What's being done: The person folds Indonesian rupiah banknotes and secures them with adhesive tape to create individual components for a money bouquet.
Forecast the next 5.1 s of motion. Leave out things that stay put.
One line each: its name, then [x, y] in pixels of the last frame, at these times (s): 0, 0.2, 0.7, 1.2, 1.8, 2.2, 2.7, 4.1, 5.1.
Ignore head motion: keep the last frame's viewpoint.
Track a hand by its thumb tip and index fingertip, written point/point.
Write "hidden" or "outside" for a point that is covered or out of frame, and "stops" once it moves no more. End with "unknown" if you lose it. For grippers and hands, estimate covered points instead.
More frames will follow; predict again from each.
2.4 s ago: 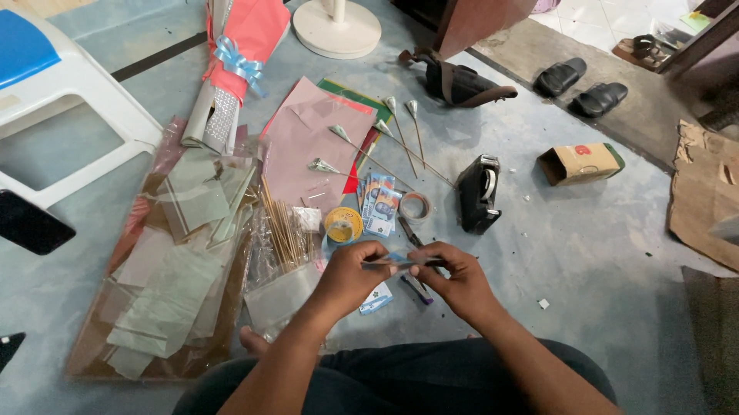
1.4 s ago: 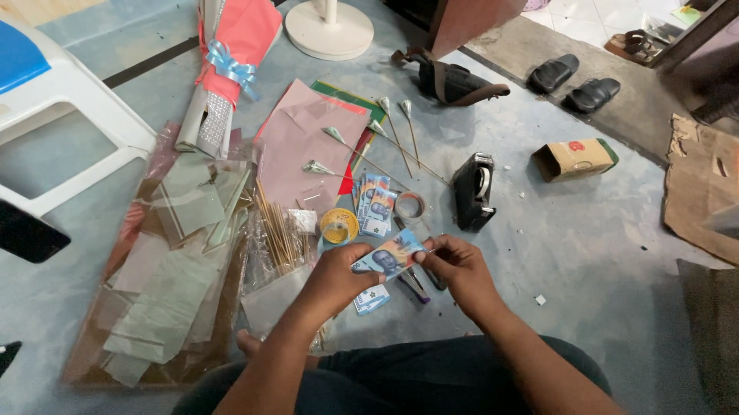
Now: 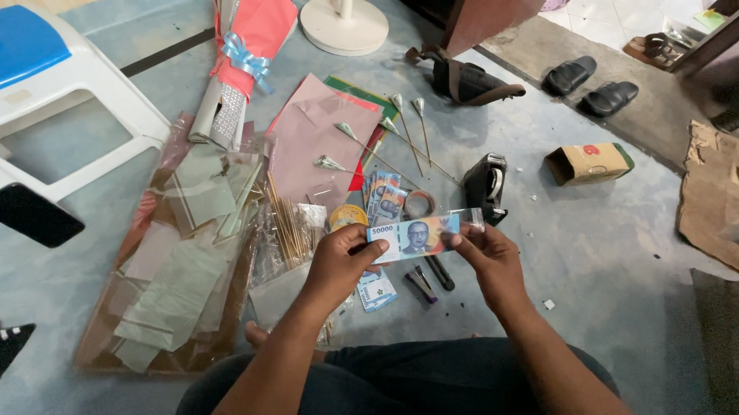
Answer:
blue 50000 rupiah banknote in a clear plastic sleeve: [415, 237] [415, 240] [411, 243] [412, 242] [411, 240] [409, 239] [409, 242] [407, 242] [404, 251]
left hand: [386, 242]/[384, 244] [385, 241]/[383, 244] [383, 243]/[381, 236] [386, 243]/[384, 233] [386, 241]/[383, 234] [384, 239]/[380, 232] [385, 241]/[377, 239] [384, 241]/[379, 239] [367, 227]/[383, 239]
right hand: [449, 235]/[454, 238] [444, 241]/[450, 245] [442, 243]/[446, 237] [441, 243]/[447, 239] [442, 241]/[444, 241] [438, 246]/[443, 247] [436, 248]/[441, 253] [432, 247]/[437, 256] [437, 254]/[442, 248]

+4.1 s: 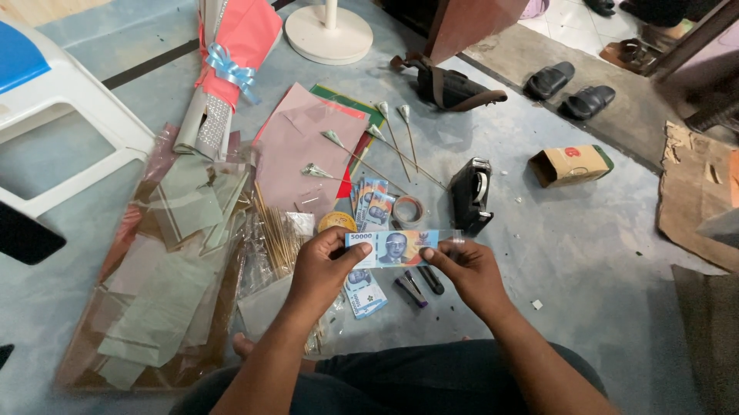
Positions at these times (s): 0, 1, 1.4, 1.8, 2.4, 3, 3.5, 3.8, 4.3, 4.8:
blue 50000 rupiah banknote in a clear plastic sleeve: [394, 248] [391, 257] [386, 301] [386, 285] [385, 297] [386, 306] [386, 306] [382, 310] [381, 307] [382, 304]
left hand: [371, 247]/[366, 246] [354, 234]/[371, 245] [400, 290]/[399, 271] [392, 281]/[388, 268] [392, 296]/[393, 283] [392, 288]/[393, 281] [394, 291]/[397, 291] [397, 292]/[383, 309] [396, 285]/[388, 300] [401, 283]/[393, 298]
right hand: [419, 252]/[423, 261] [424, 258]/[428, 252] [417, 271]/[411, 261] [428, 258]/[411, 254] [411, 281]/[407, 279] [408, 278]/[406, 276] [409, 278]/[405, 273] [403, 278]/[400, 273] [405, 272]/[402, 264] [397, 269]/[399, 263]

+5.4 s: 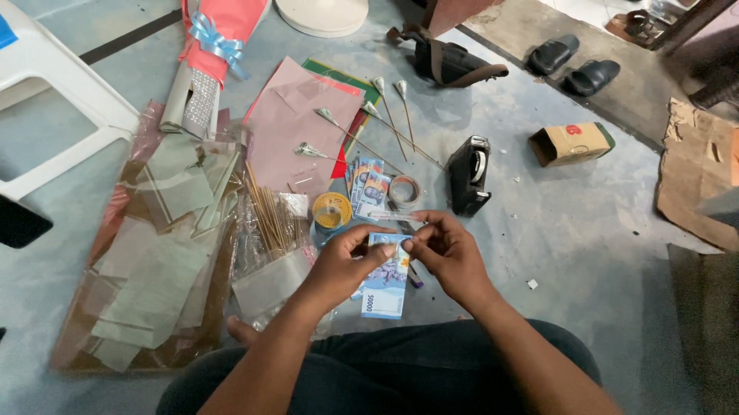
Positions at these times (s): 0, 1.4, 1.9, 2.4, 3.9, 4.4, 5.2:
blue 50000 rupiah banknote in a clear plastic sleeve: [386, 277] [394, 280] [398, 281] [426, 315] [388, 264] [399, 290] [406, 299]
left hand: [395, 246]/[397, 234] [380, 241]/[387, 226] [381, 241]/[390, 230] [393, 304]/[410, 282] [364, 273]/[373, 240] [381, 294]/[397, 269] [396, 273]/[390, 281]
right hand: [404, 249]/[412, 216] [409, 249]/[410, 232] [410, 243]/[410, 240] [405, 264]/[402, 261] [475, 211]/[480, 216] [434, 212]/[431, 201] [401, 259]/[399, 242]

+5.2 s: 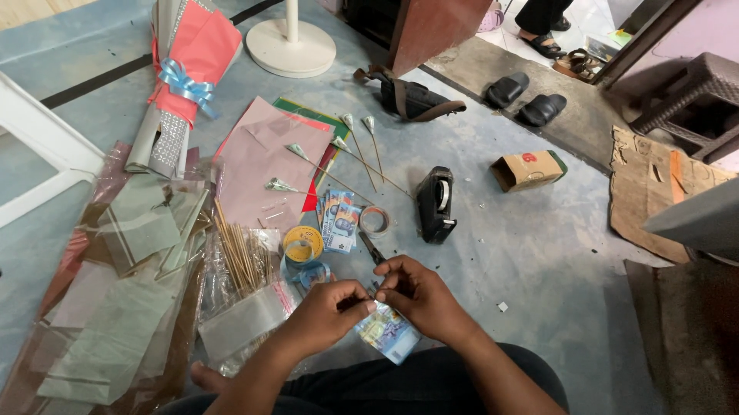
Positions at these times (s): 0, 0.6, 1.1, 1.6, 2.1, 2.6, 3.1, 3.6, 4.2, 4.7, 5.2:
blue 50000 rupiah banknote in a clear plastic sleeve: [386, 330] [381, 325] [398, 319] [403, 319] [393, 335] [379, 306] [372, 291] [366, 287] [381, 293] [384, 302] [382, 295]
left hand: [375, 305]/[369, 313] [375, 301]/[371, 309] [367, 298]/[370, 304] [371, 297]/[369, 270] [378, 332]/[390, 307] [361, 307]/[372, 284] [363, 297]/[368, 268] [367, 300]/[375, 271] [365, 299]/[372, 269] [370, 301]/[378, 276] [368, 309]/[366, 254]
right hand: [379, 291]/[376, 274] [378, 290]/[374, 267] [394, 282]/[402, 245] [400, 285]/[407, 242] [388, 290]/[393, 251] [410, 273]/[401, 267] [383, 287]/[368, 276] [380, 287]/[385, 275] [398, 272]/[414, 257] [377, 294]/[380, 248] [378, 297]/[382, 247]

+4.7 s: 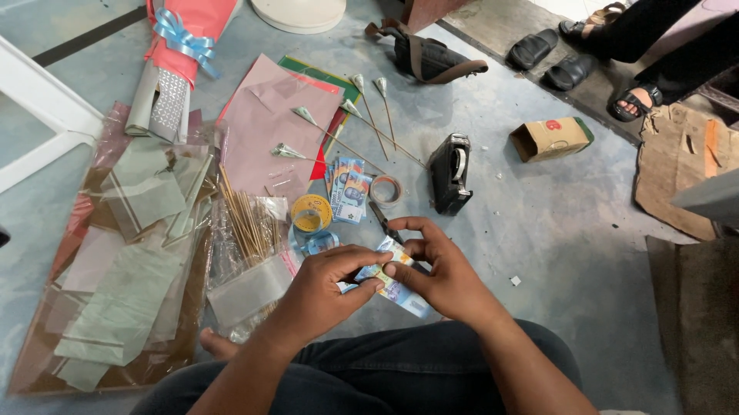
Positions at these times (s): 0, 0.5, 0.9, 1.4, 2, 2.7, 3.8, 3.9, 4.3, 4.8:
blue 50000 rupiah banknote in a clear plastic sleeve: [394, 280] [392, 272] [390, 284] [385, 279] [404, 282] [393, 264] [364, 236] [358, 221] [350, 223] [350, 232]
left hand: [379, 279]/[387, 252] [376, 287]/[376, 229] [374, 259]/[380, 264] [381, 271]/[379, 272] [374, 266]/[373, 269] [361, 253]/[362, 254] [381, 259]/[365, 227] [378, 255]/[374, 242] [370, 245]/[370, 239] [346, 240]/[349, 259]
right hand: [386, 271]/[390, 222] [387, 274]/[393, 221] [387, 270]/[388, 235] [386, 264]/[387, 266] [409, 251]/[412, 257] [413, 241]/[412, 240] [384, 259]/[393, 253] [387, 259]/[394, 255] [381, 263]/[388, 271] [377, 260]/[389, 277]

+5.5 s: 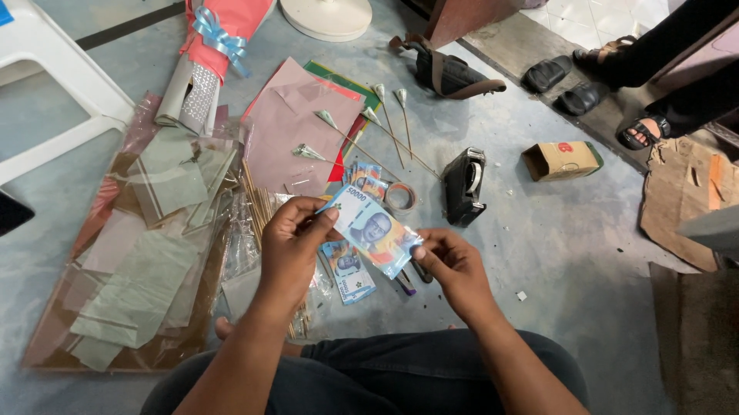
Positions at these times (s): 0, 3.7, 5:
blue 50000 rupiah banknote in a clear plastic sleeve: [371, 229] [393, 310] [234, 239]
right hand: [413, 251]/[416, 248] [401, 301]/[399, 287] [332, 270]/[337, 267]

